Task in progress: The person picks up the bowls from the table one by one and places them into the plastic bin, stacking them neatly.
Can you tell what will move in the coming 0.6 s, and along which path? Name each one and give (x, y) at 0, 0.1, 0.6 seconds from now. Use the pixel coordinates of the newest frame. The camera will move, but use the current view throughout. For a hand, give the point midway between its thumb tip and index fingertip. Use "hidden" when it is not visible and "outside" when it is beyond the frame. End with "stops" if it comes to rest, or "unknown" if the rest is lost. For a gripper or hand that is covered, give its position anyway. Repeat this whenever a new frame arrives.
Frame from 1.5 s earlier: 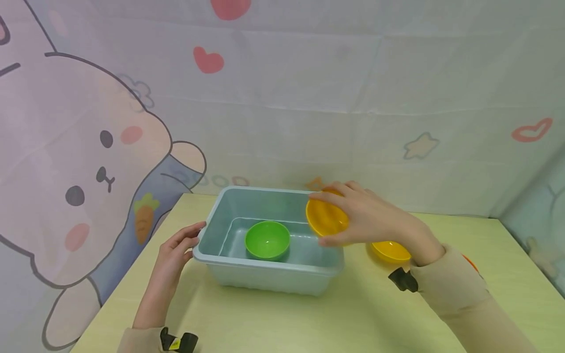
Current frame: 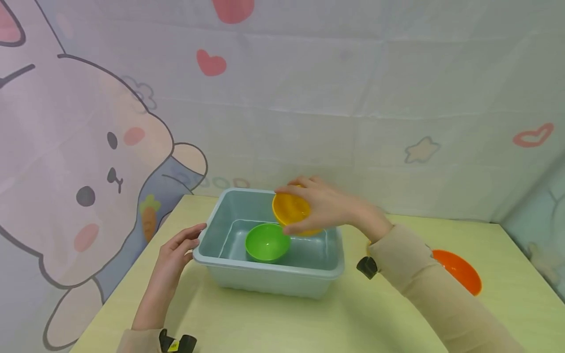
small yellow bowl: hidden (293, 212) (281, 214)

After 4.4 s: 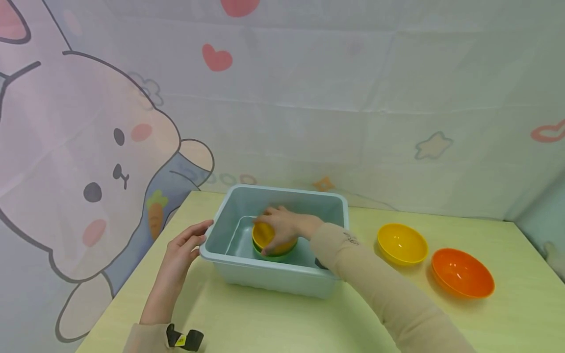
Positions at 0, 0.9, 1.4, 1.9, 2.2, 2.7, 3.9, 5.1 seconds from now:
right hand: (257, 233) (258, 236) (257, 234) (255, 226) (257, 223) (264, 221) (287, 214) (313, 205)

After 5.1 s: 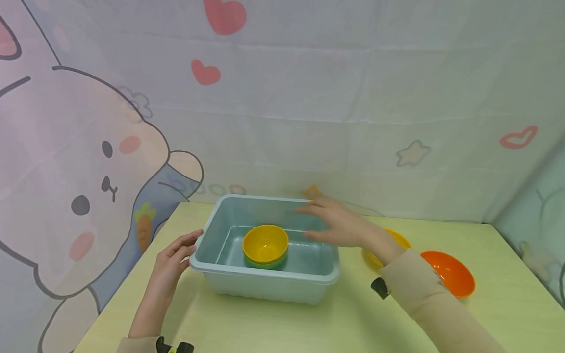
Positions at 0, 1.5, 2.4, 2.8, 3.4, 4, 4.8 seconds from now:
right hand: (297, 220) (339, 220) (355, 234) (357, 237) (360, 240) stops

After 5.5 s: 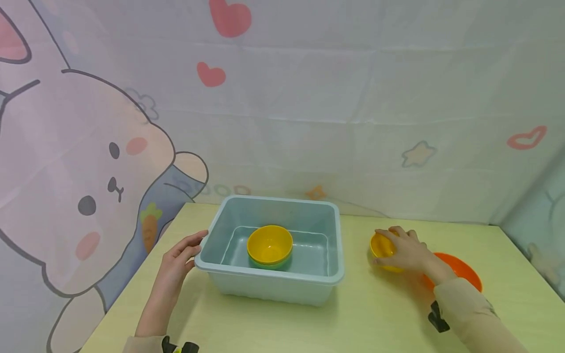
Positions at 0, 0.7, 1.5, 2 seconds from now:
small yellow bowl: (391, 250) (391, 250) (387, 245) (380, 241)
right hand: (367, 241) (365, 240) (361, 238) (355, 238)

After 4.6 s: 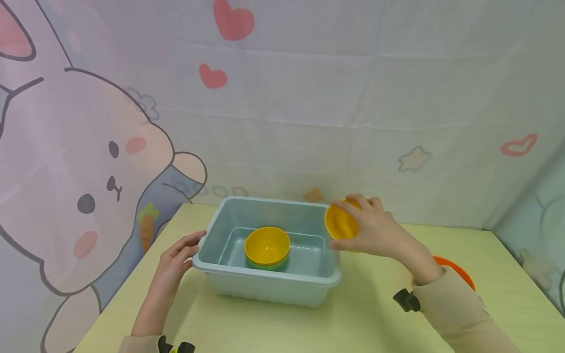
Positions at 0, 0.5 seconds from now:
small yellow bowl: (347, 220) (334, 219)
right hand: (326, 220) (314, 218)

